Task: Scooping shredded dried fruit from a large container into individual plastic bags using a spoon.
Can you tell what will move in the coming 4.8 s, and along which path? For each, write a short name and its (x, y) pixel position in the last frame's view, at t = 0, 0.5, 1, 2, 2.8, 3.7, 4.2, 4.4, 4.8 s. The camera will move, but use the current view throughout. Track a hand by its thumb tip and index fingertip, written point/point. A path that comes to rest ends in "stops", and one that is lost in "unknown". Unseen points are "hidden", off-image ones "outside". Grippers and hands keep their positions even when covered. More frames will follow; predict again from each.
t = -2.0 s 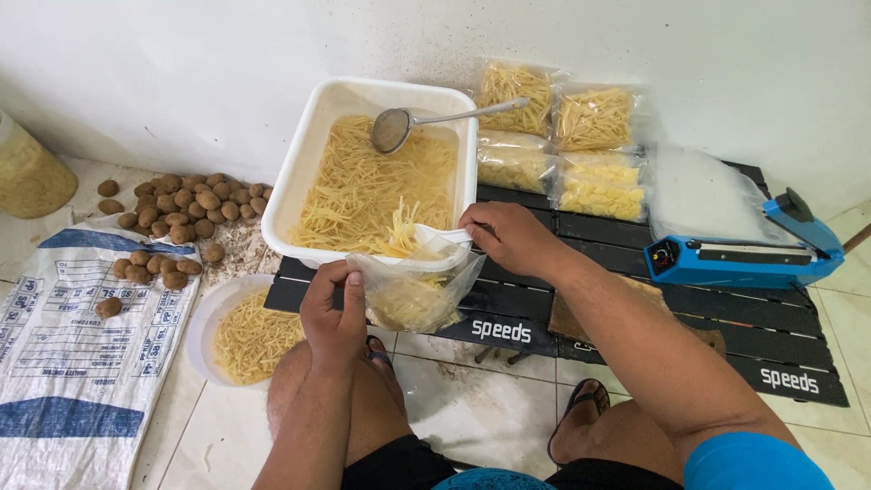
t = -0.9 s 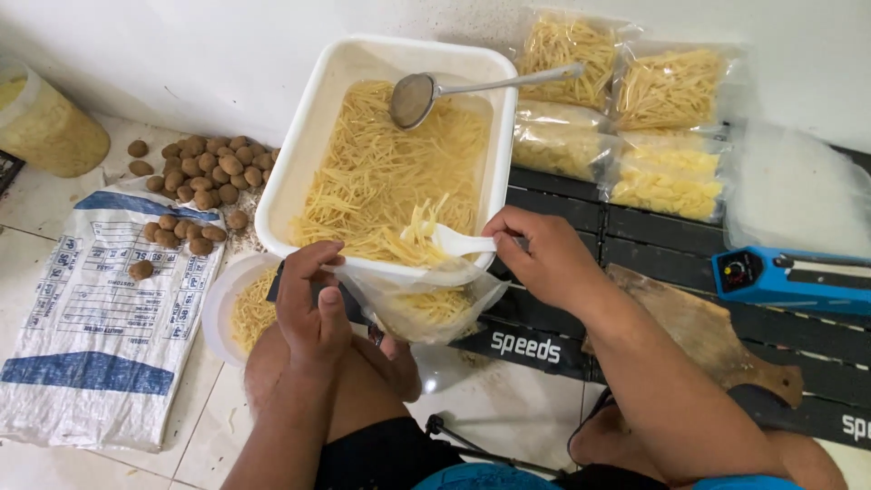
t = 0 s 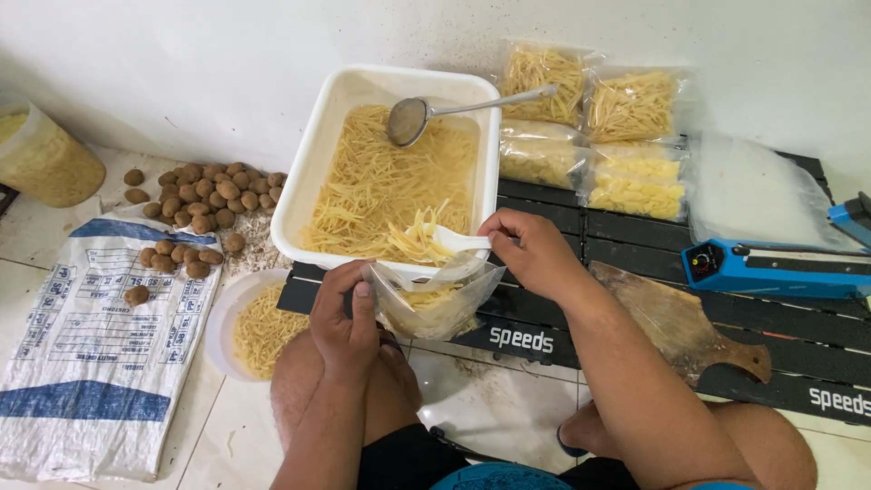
white plastic spoon: (455, 241) (462, 225) (464, 225) (479, 232) (442, 290) (411, 289) (438, 294) (434, 289) (429, 300)
left hand: (361, 285)/(369, 271) (385, 272)/(393, 249) (385, 241)/(371, 250) (359, 259)/(370, 252) (359, 264)/(372, 262) (364, 267)/(369, 263) (365, 269)/(369, 264) stops
right hand: (496, 234)/(482, 240) (504, 223)/(490, 225) (507, 222)/(493, 226) (523, 213)/(515, 224) (473, 269)/(484, 262) (429, 272)/(460, 269) (456, 285)/(474, 280) (453, 272)/(476, 268) (435, 279)/(465, 274)

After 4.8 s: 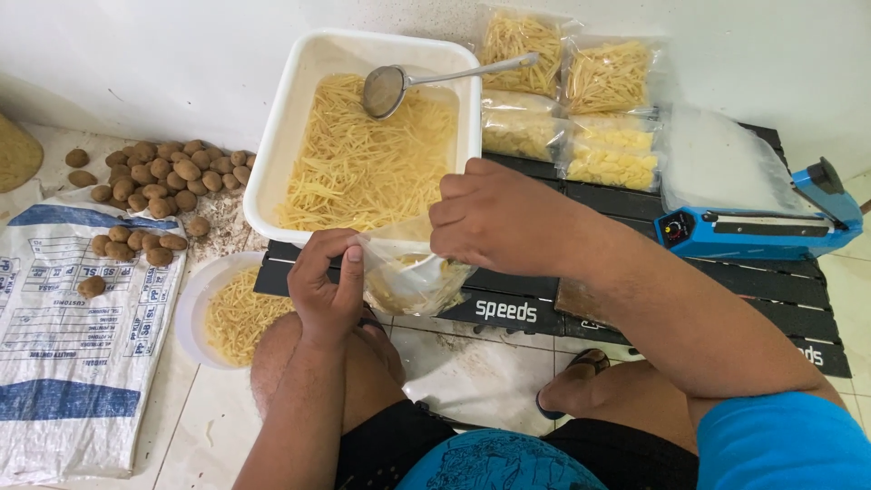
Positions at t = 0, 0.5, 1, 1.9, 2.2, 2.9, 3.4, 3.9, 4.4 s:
white plastic spoon: (425, 271) (452, 146) (391, 175) (374, 165) (362, 171) (338, 176) (340, 202) (342, 200) (339, 206)
right hand: (431, 249)/(461, 243) (488, 121)/(492, 124) (410, 155)/(415, 169) (405, 152)/(403, 163) (395, 159)/(393, 167) (379, 162)/(366, 161) (369, 187)/(370, 189) stops

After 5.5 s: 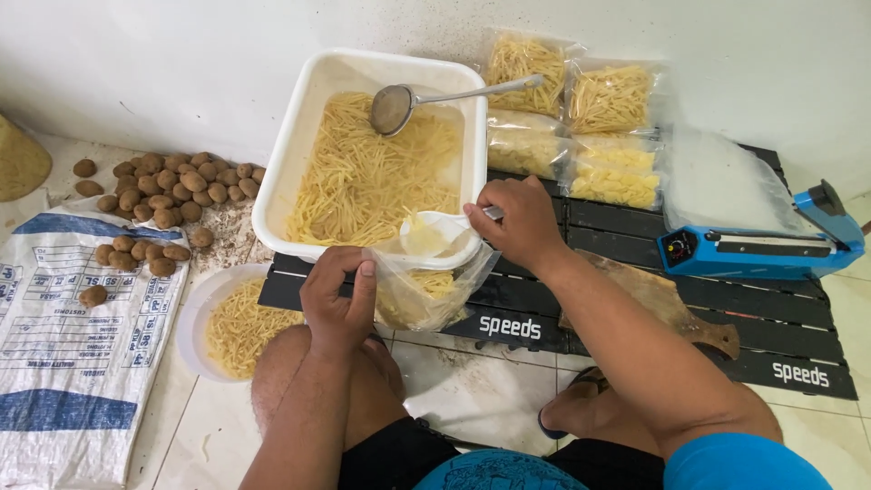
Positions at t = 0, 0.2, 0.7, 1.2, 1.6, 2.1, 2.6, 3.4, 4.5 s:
white plastic spoon: (444, 229) (448, 234) (450, 238) (449, 237) (449, 203) (470, 209) (456, 249) (332, 187) (435, 172)
right hand: (466, 204)/(486, 215) (471, 213)/(488, 225) (477, 221)/(491, 234) (475, 224)/(493, 236) (479, 184)/(499, 203) (503, 178)/(526, 205) (485, 237)/(506, 229) (348, 159)/(368, 158) (447, 149)/(457, 145)

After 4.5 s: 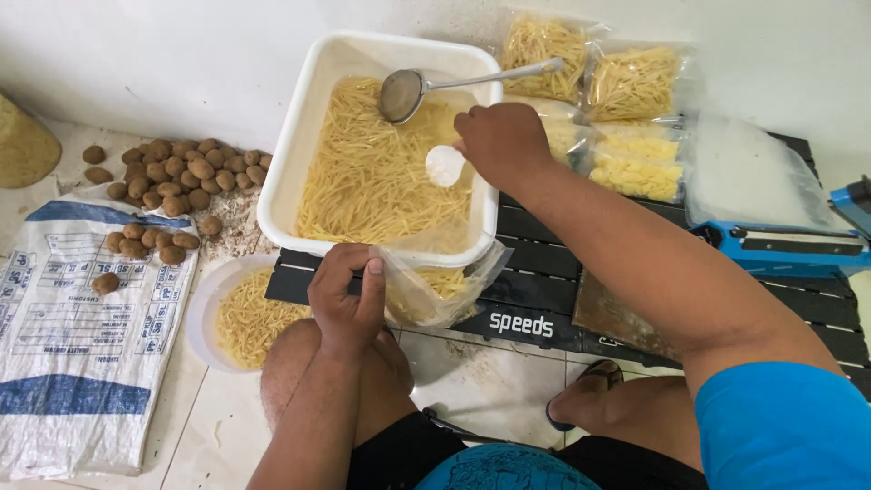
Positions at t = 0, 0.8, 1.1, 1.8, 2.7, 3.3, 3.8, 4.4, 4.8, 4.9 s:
white plastic spoon: (449, 162) (465, 223) (471, 164) (391, 176) (370, 201) (374, 190) (444, 206) (462, 240) stops
right hand: (462, 138)/(473, 134) (486, 207)/(491, 193) (487, 143)/(497, 142) (416, 154)/(420, 163) (391, 183)/(398, 186) (408, 173)/(415, 181) (478, 185)/(483, 195) (497, 231)/(502, 237) stops

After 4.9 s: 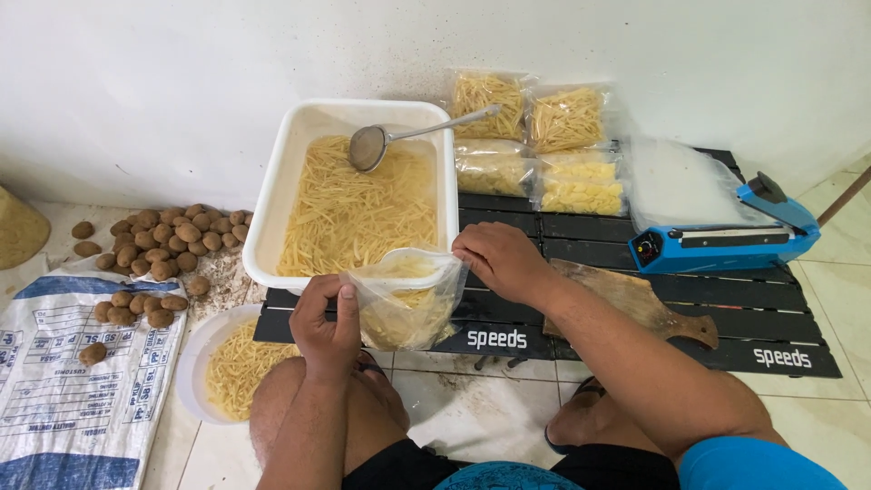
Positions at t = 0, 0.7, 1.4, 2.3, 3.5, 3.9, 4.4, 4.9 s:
white plastic spoon: (425, 261) (429, 244) (439, 212) (419, 244) (394, 148) (388, 93) (346, 119) (357, 127)
right hand: (454, 250)/(460, 256) (470, 234)/(471, 248) (484, 203)/(481, 216) (469, 237)/(464, 234) (425, 122)/(425, 128) (422, 77)/(410, 74) (367, 92)/(364, 93) (390, 125)/(376, 110)

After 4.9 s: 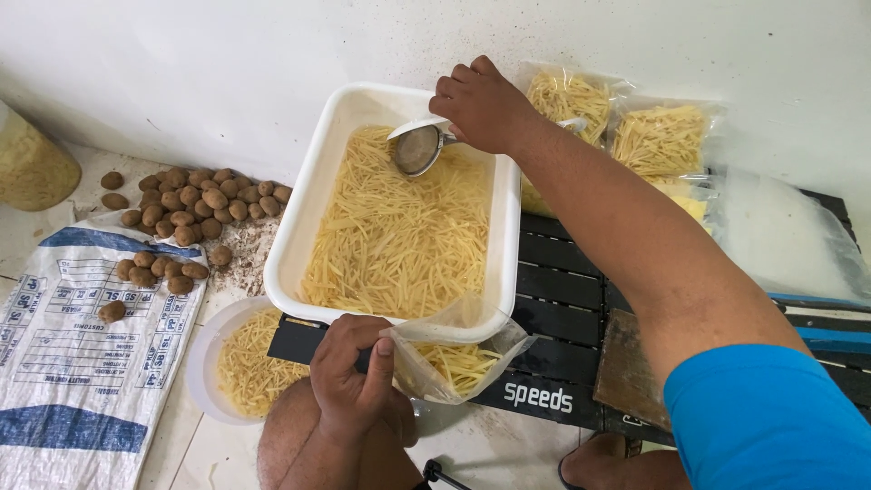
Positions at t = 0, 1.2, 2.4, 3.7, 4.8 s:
white plastic spoon: (419, 124) (492, 185) stops
open clear plastic bag of yellow shreds: (453, 354) (554, 393) (756, 393) (808, 344) (776, 339)
left hand: (392, 340)/(391, 339) (493, 380)/(499, 376) (716, 423)/(717, 444) (641, 461)/(638, 372) outside/(658, 373)
right hand: (457, 126)/(444, 107) (597, 374)/(594, 366) outside/(676, 376) outside/(850, 392) (772, 473)/(745, 470)

